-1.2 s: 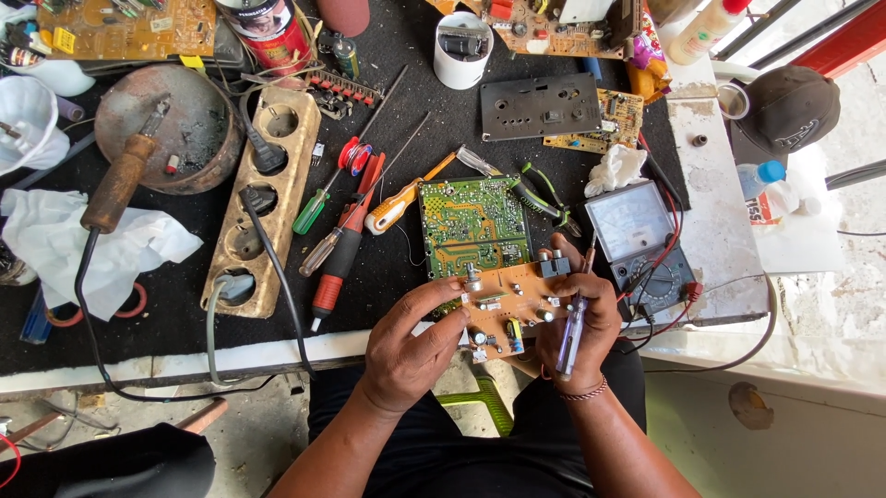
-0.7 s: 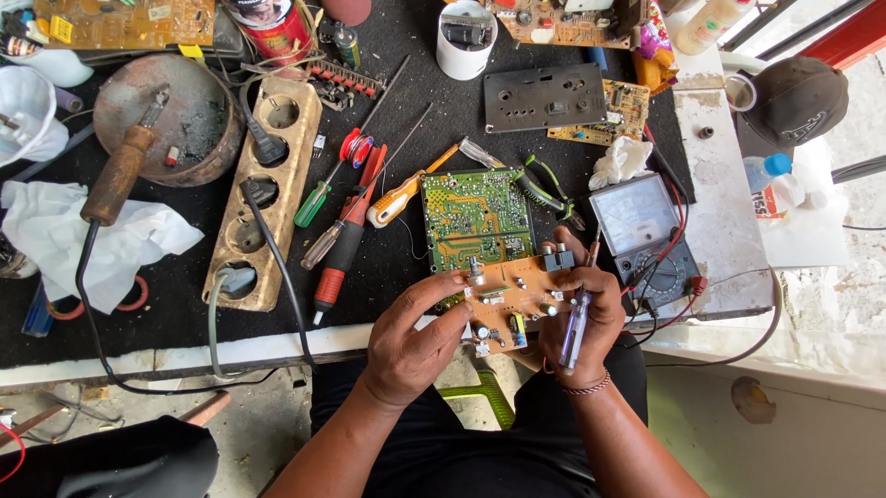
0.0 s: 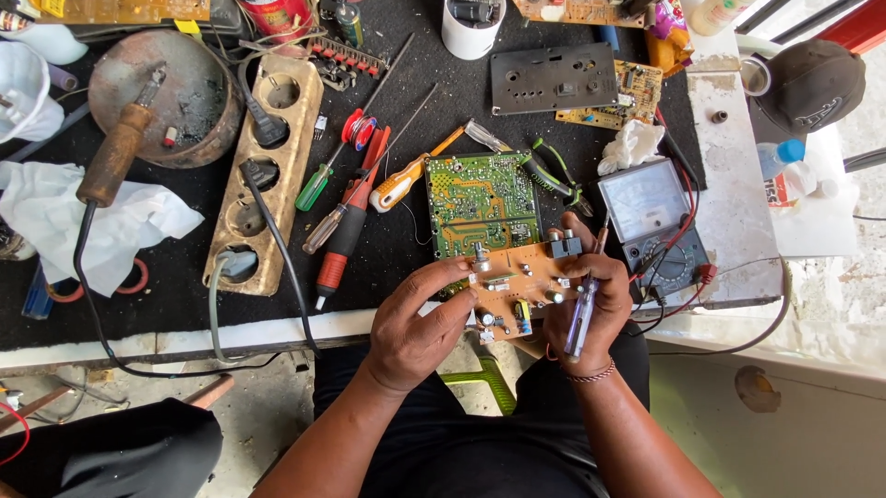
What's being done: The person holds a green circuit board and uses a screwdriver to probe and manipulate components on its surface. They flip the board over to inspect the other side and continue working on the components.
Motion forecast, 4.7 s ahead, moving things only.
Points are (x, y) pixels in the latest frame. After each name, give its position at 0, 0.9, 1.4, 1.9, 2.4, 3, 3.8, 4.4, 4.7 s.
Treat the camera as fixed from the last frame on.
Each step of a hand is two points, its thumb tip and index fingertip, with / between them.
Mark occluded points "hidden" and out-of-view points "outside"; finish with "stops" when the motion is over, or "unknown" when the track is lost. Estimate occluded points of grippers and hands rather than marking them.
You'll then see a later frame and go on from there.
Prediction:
orange and green circuit board: (519, 288) (518, 288) (517, 287) (516, 288) (513, 285) (514, 280) (502, 275) (490, 268) (475, 254)
left hand: (471, 297)/(482, 297) (470, 294)/(481, 296) (466, 290)/(478, 292) (466, 290)/(478, 292) (461, 283)/(474, 287) (461, 277)/(473, 280) (446, 269)/(458, 246) (458, 288)/(435, 236) (427, 269)/(407, 222)
right hand: (551, 284)/(575, 278) (547, 285)/(574, 281) (552, 275)/(568, 279) (550, 276)/(569, 280) (540, 276)/(565, 279) (537, 284)/(579, 272) (522, 282)/(560, 269) (516, 285)/(547, 275) (525, 271)/(550, 261)

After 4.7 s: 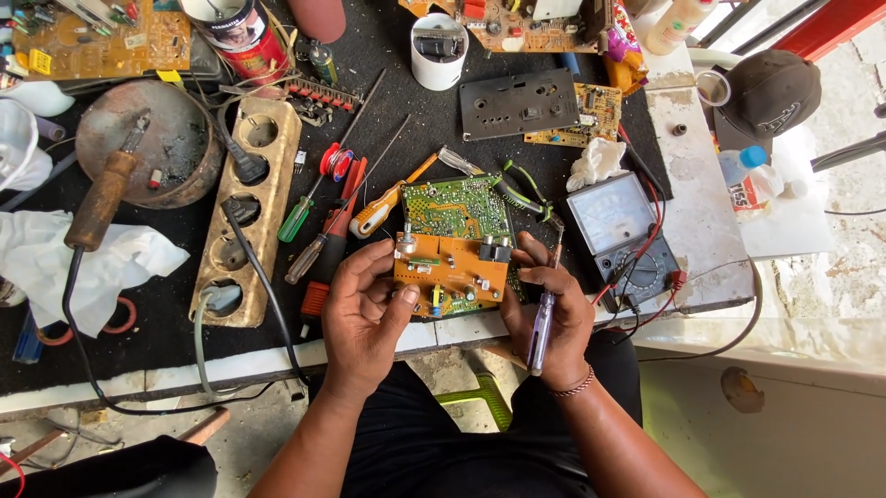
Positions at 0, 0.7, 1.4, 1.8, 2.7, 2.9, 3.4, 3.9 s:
orange and green circuit board: (450, 274) (457, 278) (452, 292) (443, 311) (437, 302) (435, 304) (449, 286) (425, 313)
translucent purple screwdriver: (545, 314) (569, 310) (567, 335) (556, 365) (544, 348) (542, 345) (554, 359) (519, 383)
left hand: (404, 291)/(383, 247) (415, 298)/(394, 245) (428, 316)/(412, 248) (423, 326)/(416, 278) (423, 312)/(426, 264) (418, 321)/(421, 261) (411, 306)/(399, 261) (379, 294)/(401, 236)
right hand: (498, 287)/(521, 276) (513, 288)/(530, 257) (505, 319)/(520, 289) (503, 340)/(505, 326) (493, 324)/(501, 297) (489, 327)/(498, 297) (502, 334)/(515, 310) (480, 355)/(482, 359)

